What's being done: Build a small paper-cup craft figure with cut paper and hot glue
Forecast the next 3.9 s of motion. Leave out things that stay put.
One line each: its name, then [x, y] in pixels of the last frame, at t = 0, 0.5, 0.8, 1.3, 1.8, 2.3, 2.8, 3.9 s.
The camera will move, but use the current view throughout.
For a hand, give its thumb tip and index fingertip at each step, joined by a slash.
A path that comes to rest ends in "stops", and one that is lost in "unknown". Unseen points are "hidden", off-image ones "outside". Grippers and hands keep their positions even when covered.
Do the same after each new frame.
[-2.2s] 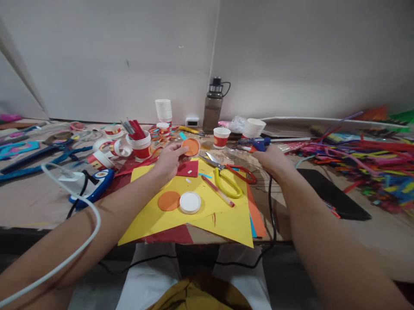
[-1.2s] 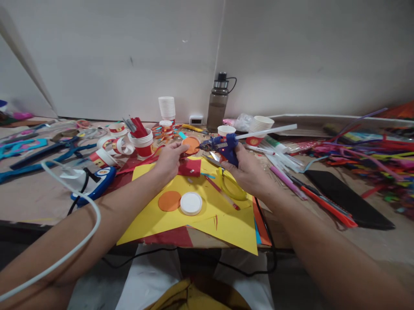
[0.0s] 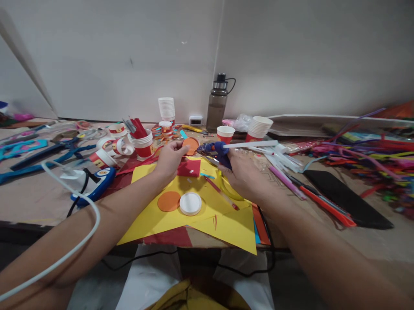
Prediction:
blue hot glue gun: [216, 150] [215, 152] [215, 151] [216, 151] [217, 151] [251, 137] [247, 155] [251, 160]
right hand: [220, 165]/[217, 155] [219, 166]/[214, 154] [219, 165]/[215, 154] [219, 164]/[217, 157] [220, 164]/[218, 157] [246, 150]/[246, 148] [248, 159]/[253, 164] [209, 176]/[210, 179]

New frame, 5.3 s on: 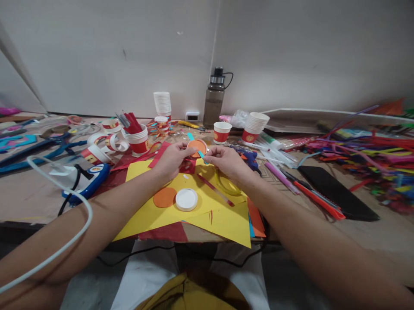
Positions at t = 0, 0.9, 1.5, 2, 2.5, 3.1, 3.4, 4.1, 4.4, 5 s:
left hand: [201, 149]/[195, 147] [204, 154]/[195, 149] [205, 154]/[197, 149] [205, 156]/[200, 152] [203, 159]/[198, 151] [201, 153]/[195, 152] [202, 156]/[197, 152] [199, 153]/[194, 151] stops
right hand: [202, 157]/[208, 159] [201, 160]/[207, 158] [202, 160]/[206, 157] [203, 161]/[205, 158] [203, 162]/[206, 157] [202, 157]/[206, 165] [204, 159]/[208, 165] [207, 150]/[208, 161] stops

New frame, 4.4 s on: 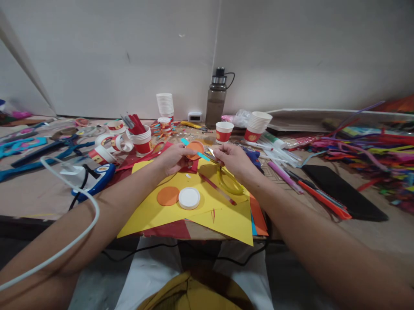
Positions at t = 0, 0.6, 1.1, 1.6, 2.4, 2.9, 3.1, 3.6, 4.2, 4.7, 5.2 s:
paper cup piece with orange disc top: [195, 150] [196, 149] [201, 152] [203, 153] [204, 160] [203, 159] [202, 159] [204, 158] [190, 145] [185, 144] [184, 144]
small turquoise paper strip: [204, 157] [200, 159] [204, 165] [205, 166] [202, 169] [201, 170] [201, 169] [206, 170] [193, 155] [188, 152] [187, 153]
left hand: [199, 153]/[194, 150] [201, 152]/[197, 148] [204, 154]/[204, 150] [199, 140]/[207, 149] [204, 146]/[211, 156] [205, 144]/[211, 155] [204, 144]/[210, 153] [204, 146]/[213, 155] [191, 145]/[196, 143] [186, 143]/[190, 141] [186, 144]/[190, 140]
right hand: [213, 151]/[215, 157] [211, 151]/[209, 151] [206, 154]/[206, 157] [208, 154]/[212, 153] [209, 157]/[209, 150] [209, 156]/[210, 150] [208, 155]/[210, 149] [210, 156]/[211, 152] [219, 144]/[221, 144] [212, 152]/[213, 154] [193, 203]/[179, 185]

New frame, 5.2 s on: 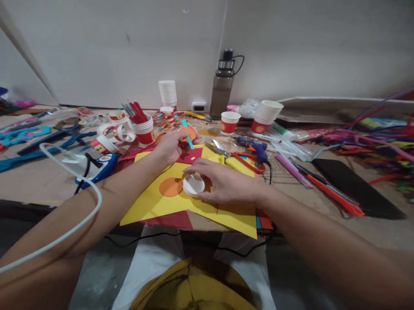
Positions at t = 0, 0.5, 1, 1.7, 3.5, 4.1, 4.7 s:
blue hot glue gun: [256, 147] [256, 147] [256, 147] [256, 147] [248, 121] [244, 124] [244, 125]
paper cup piece with orange disc top: [188, 134] [188, 135] [189, 134] [201, 129] [200, 131] [203, 134] [203, 135]
small turquoise paper strip: [191, 144] [192, 145] [192, 142] [202, 138] [207, 142] [209, 146] [209, 147]
white paper cup base: [193, 184] [198, 165] [199, 176] [201, 180] stops
left hand: [190, 134]/[194, 131] [192, 134]/[193, 131] [190, 131]/[195, 128] [197, 130]/[203, 120] [195, 127]/[202, 130] [199, 129]/[206, 132] [199, 129]/[207, 133]
right hand: [197, 195]/[183, 176] [207, 173]/[192, 153] [203, 185]/[192, 171] [205, 190]/[192, 175] [240, 140]/[238, 135] [237, 141]/[237, 131] [236, 142]/[236, 128]

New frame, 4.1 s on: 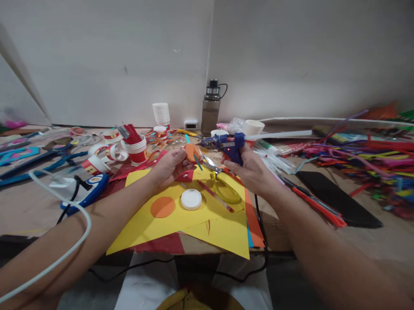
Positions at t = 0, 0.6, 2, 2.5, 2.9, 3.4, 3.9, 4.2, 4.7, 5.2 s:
blue hot glue gun: [229, 144] [229, 144] [226, 148] [227, 146] [227, 147] [228, 147] [226, 147] [228, 144] [226, 147] [224, 151]
left hand: [188, 149]/[196, 151] [188, 150]/[196, 151] [189, 151]/[190, 145] [189, 151]/[190, 146] [188, 150]/[190, 149] [189, 152]/[192, 150] [186, 150]/[191, 151] [187, 151]/[192, 148] [187, 159]/[188, 143] [185, 161]/[189, 143]
right hand: [224, 159]/[223, 149] [223, 160]/[222, 147] [222, 164]/[219, 146] [224, 162]/[221, 145] [223, 162]/[220, 146] [223, 162]/[221, 146] [222, 163]/[220, 147] [223, 161]/[221, 145] [220, 164]/[217, 155] [219, 168]/[219, 167]

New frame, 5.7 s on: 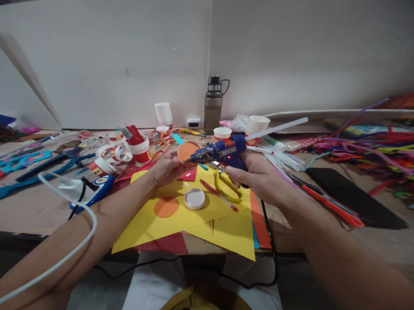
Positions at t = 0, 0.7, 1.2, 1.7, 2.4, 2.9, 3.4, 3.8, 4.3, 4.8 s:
blue hot glue gun: [225, 151] [229, 151] [258, 132] [252, 158] [257, 161] stops
paper cup piece with orange disc top: [188, 154] [191, 156] [190, 148] [186, 142] [184, 140] [195, 154] [200, 162] stops
small turquoise paper strip: [204, 167] [200, 171] [199, 159] [195, 153] [192, 152] [202, 162] hidden hidden hidden hidden
white paper cup base: [195, 199] [195, 199] [195, 199] [195, 199] [196, 185] [211, 159] [208, 163] stops
left hand: [190, 156]/[194, 145] [189, 156]/[196, 149] [183, 147]/[191, 145] [178, 140]/[185, 140] [176, 141]/[184, 137] [192, 160]/[199, 144] [200, 173]/[205, 151] stops
right hand: [224, 168]/[225, 168] [228, 167]/[234, 171] [251, 140]/[252, 146] [253, 153]/[262, 162] [194, 196]/[196, 183] [207, 167]/[212, 154] [204, 170]/[211, 156] [203, 172]/[208, 157] stops

